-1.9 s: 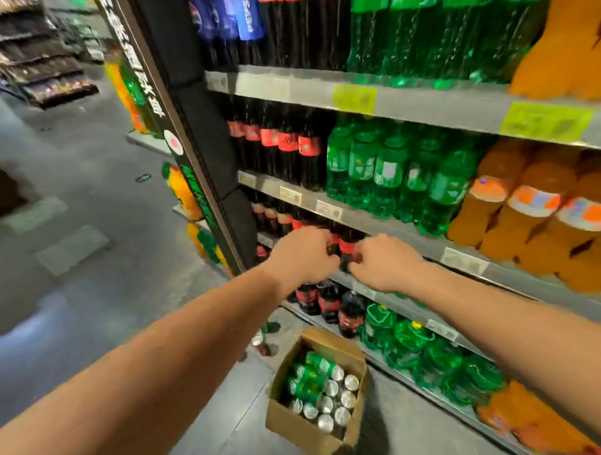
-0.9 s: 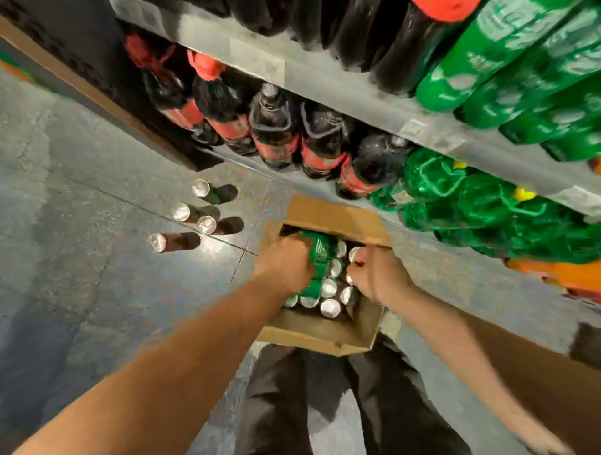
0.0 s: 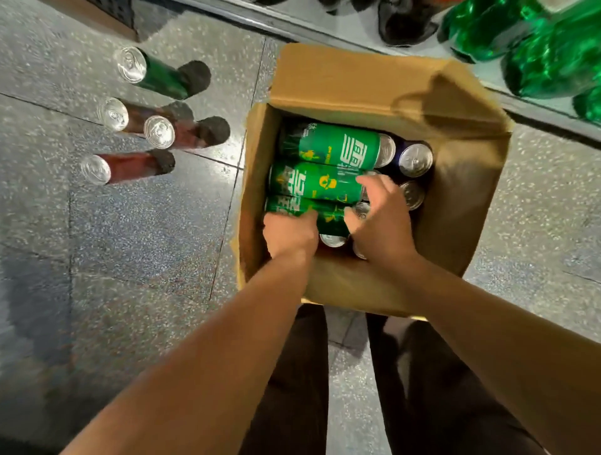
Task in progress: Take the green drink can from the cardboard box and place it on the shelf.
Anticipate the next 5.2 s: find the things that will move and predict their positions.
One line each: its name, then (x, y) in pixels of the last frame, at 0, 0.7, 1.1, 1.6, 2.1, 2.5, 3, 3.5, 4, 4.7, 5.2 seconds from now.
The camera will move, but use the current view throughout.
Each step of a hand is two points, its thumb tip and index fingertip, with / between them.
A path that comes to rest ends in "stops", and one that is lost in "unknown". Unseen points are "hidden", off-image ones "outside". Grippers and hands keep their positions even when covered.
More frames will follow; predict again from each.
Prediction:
green Sprite can: (315, 216) (311, 223) (310, 221) (305, 216) (263, 202) hidden hidden hidden hidden hidden hidden
green Sprite can: (317, 182) (306, 185) (304, 184) (340, 188) (448, 129) hidden hidden hidden hidden hidden hidden
left hand: (311, 210)/(287, 221) (318, 210)/(310, 224) (319, 210)/(309, 222) (328, 210)/(303, 212) (402, 216)/(285, 148) unknown
right hand: (349, 209)/(355, 182) (323, 208)/(337, 179) (325, 214)/(331, 197) (347, 227)/(353, 205) (367, 251)/(419, 158) unknown

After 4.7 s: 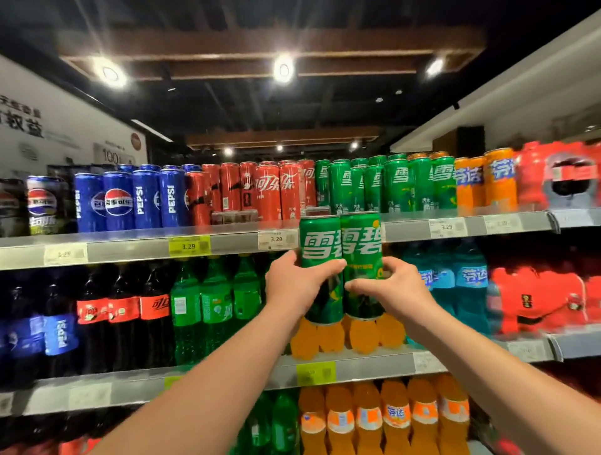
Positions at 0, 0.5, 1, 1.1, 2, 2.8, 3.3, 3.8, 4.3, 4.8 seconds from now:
green Sprite can: (322, 267) (361, 221) (371, 171) (368, 165) (357, 185) (360, 186) (362, 186) (368, 187) (372, 187) (373, 187)
green Sprite can: (362, 264) (399, 216) (410, 167) (409, 162) (383, 184) (388, 184) (399, 183) (404, 184) stops
left hand: (347, 259)/(324, 253) (380, 215)/(361, 211) (392, 163)/(368, 164) (395, 153)/(364, 158) (376, 183)/(353, 185) (374, 193)/(353, 188) (374, 193)/(350, 186) (383, 195)/(352, 183) (384, 202)/(364, 199) (373, 193)/(363, 195)
right hand: (345, 286)/(356, 268) (380, 237)/(396, 227) (394, 178)/(406, 170) (390, 173)/(405, 167) (371, 199)/(394, 190) (378, 201)/(397, 194) (388, 198)/(408, 196) (393, 197)/(415, 191) (393, 197)/(414, 188) (392, 198)/(410, 194)

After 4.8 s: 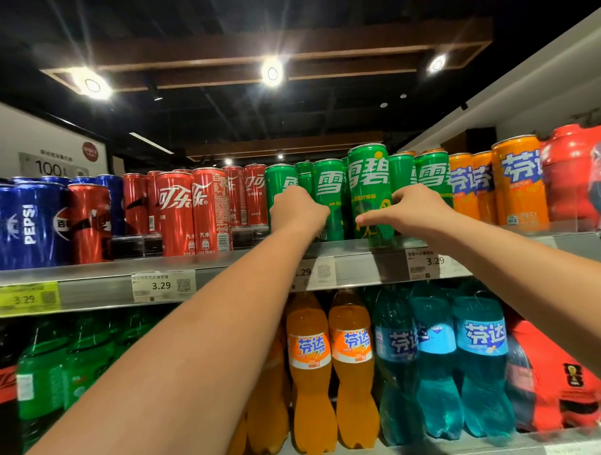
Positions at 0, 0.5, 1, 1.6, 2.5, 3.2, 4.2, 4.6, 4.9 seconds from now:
green Sprite can: (371, 193) (370, 191) (369, 191) (400, 185) (480, 183) (509, 180) (444, 239) hidden hidden
green Sprite can: (282, 195) (287, 202) (296, 203) (297, 202) (297, 202) (297, 202) (297, 202) hidden hidden
left hand: (329, 208)/(317, 210) (300, 224)/(281, 219) (298, 223)/(285, 211) (354, 153)/(367, 194) (432, 147)/(429, 184) (455, 183)/(416, 202) outside outside outside
right hand: (350, 215)/(382, 207) (349, 214)/(388, 195) (350, 213)/(387, 193) (369, 215)/(396, 219) (434, 210)/(447, 205) (460, 223)/(492, 224) outside outside outside

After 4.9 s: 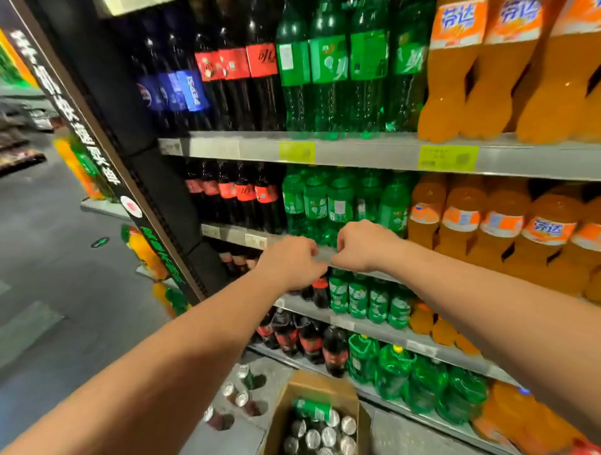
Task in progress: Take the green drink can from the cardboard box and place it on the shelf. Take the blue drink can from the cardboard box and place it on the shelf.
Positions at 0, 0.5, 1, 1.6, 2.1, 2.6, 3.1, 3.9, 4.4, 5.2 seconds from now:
green Sprite can: (316, 411) (316, 411) (316, 411) (318, 407) (322, 417) (322, 418) (312, 412) (310, 374) (307, 339) (276, 249)
blue Pepsi can: (348, 425) (348, 425) (348, 425) (348, 425) (344, 421) (339, 418) (334, 414) (335, 377) (333, 340) (304, 256)
left hand: (326, 262)/(315, 258) (284, 350)/(282, 346) (294, 394)/(294, 390) (312, 411)/(314, 396) (314, 423)/(316, 405) (314, 421)/(314, 403) (309, 420)/(304, 403) (310, 389)/(306, 369) (312, 359)/(305, 338) (283, 269)/(278, 243)
right hand: (332, 256)/(341, 255) (299, 343)/(311, 351) (328, 395)/(331, 399) (343, 430)/(349, 421) (347, 424)/(352, 421) (341, 426)/(348, 421) (332, 421)/(343, 409) (327, 383)/(343, 370) (322, 342)/(345, 325) (299, 233)/(321, 213)

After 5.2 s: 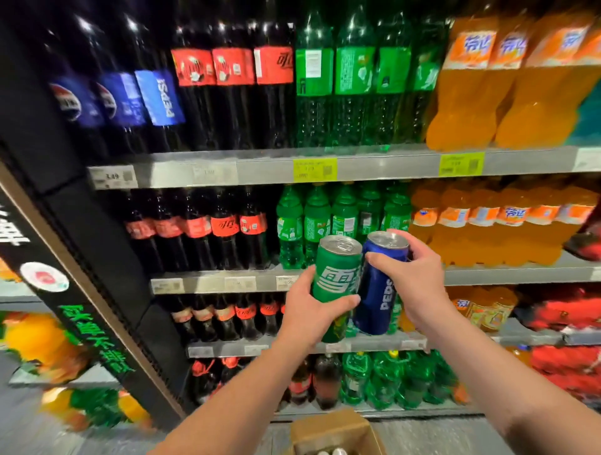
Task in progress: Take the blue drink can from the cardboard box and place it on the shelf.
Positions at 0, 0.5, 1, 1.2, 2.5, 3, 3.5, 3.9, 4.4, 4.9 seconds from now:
green Sprite can: (335, 283) (435, 188) outside outside outside outside outside outside outside outside
blue Pepsi can: (380, 282) (515, 184) outside outside outside outside outside outside outside outside
left hand: (359, 304)/(339, 275) (477, 208)/(444, 171) outside outside outside outside outside outside outside outside
right hand: (366, 258)/(382, 232) (493, 131)/(506, 121) outside outside outside outside outside outside outside outside

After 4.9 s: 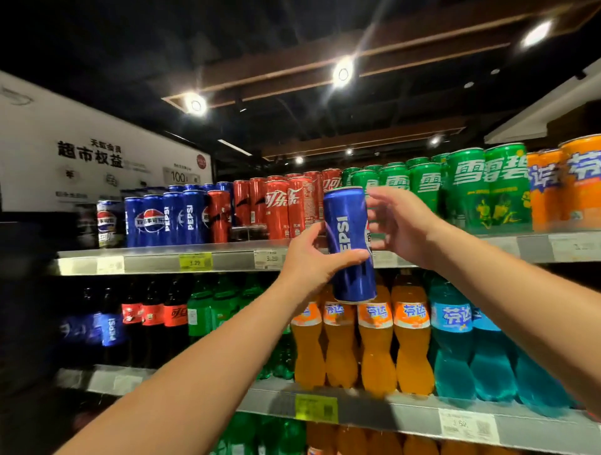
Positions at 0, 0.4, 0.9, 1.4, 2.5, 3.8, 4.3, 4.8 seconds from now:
blue Pepsi can: (349, 245) (247, 255) (178, 253) (125, 244) (113, 217) (113, 222) (113, 222) hidden
left hand: (368, 253)/(347, 229) (261, 270)/(252, 243) (184, 267)/(188, 238) (133, 241)/(123, 227) (113, 212)/(120, 212) (96, 270)/(101, 259) (114, 404)/(123, 384) outside
right hand: (360, 192)/(355, 211) (254, 295)/(250, 277) (175, 288)/(173, 269) (114, 275)/(118, 260) (109, 233)/(128, 224) (110, 266)/(127, 260) (136, 409)/(152, 400) outside

